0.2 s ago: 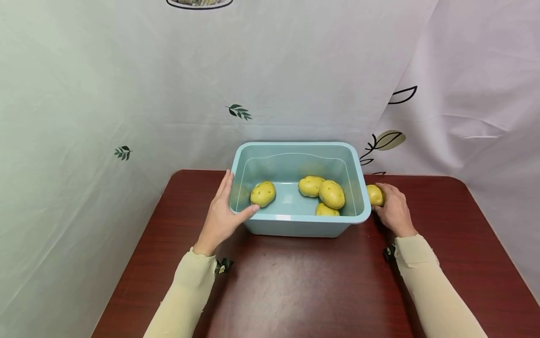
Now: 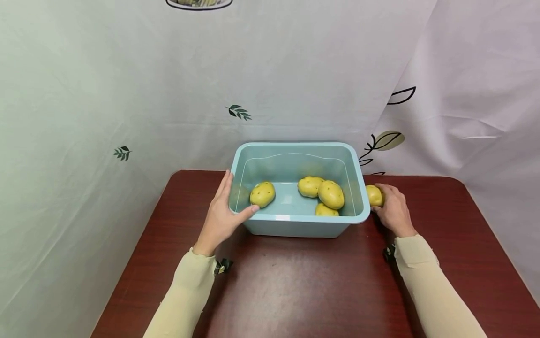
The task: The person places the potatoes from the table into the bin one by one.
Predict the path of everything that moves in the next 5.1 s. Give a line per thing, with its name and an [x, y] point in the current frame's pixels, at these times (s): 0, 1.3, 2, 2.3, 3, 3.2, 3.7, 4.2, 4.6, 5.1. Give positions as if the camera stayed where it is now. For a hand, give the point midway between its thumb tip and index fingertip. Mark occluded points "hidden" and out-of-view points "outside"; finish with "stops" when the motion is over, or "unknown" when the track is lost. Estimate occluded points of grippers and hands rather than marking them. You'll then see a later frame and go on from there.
yellow potato: [374, 195] [378, 193] [380, 192] [382, 192] [384, 188] [386, 187] [388, 186] [391, 184] [390, 180] [386, 177]
right hand: [374, 197] [380, 196] [384, 194] [385, 193] [388, 191] [389, 190] [393, 189] [393, 186] [393, 184] [389, 181]

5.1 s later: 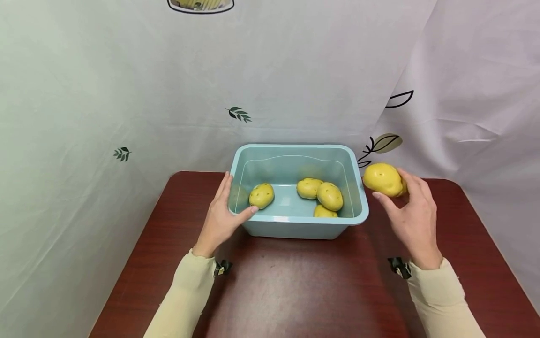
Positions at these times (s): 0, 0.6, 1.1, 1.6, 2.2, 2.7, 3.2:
yellow potato: [384, 179] [374, 179] [365, 180] [355, 183] [344, 188] [336, 193] [335, 195]
right hand: [387, 183] [377, 183] [367, 184] [357, 187] [346, 192] [338, 196] [337, 199]

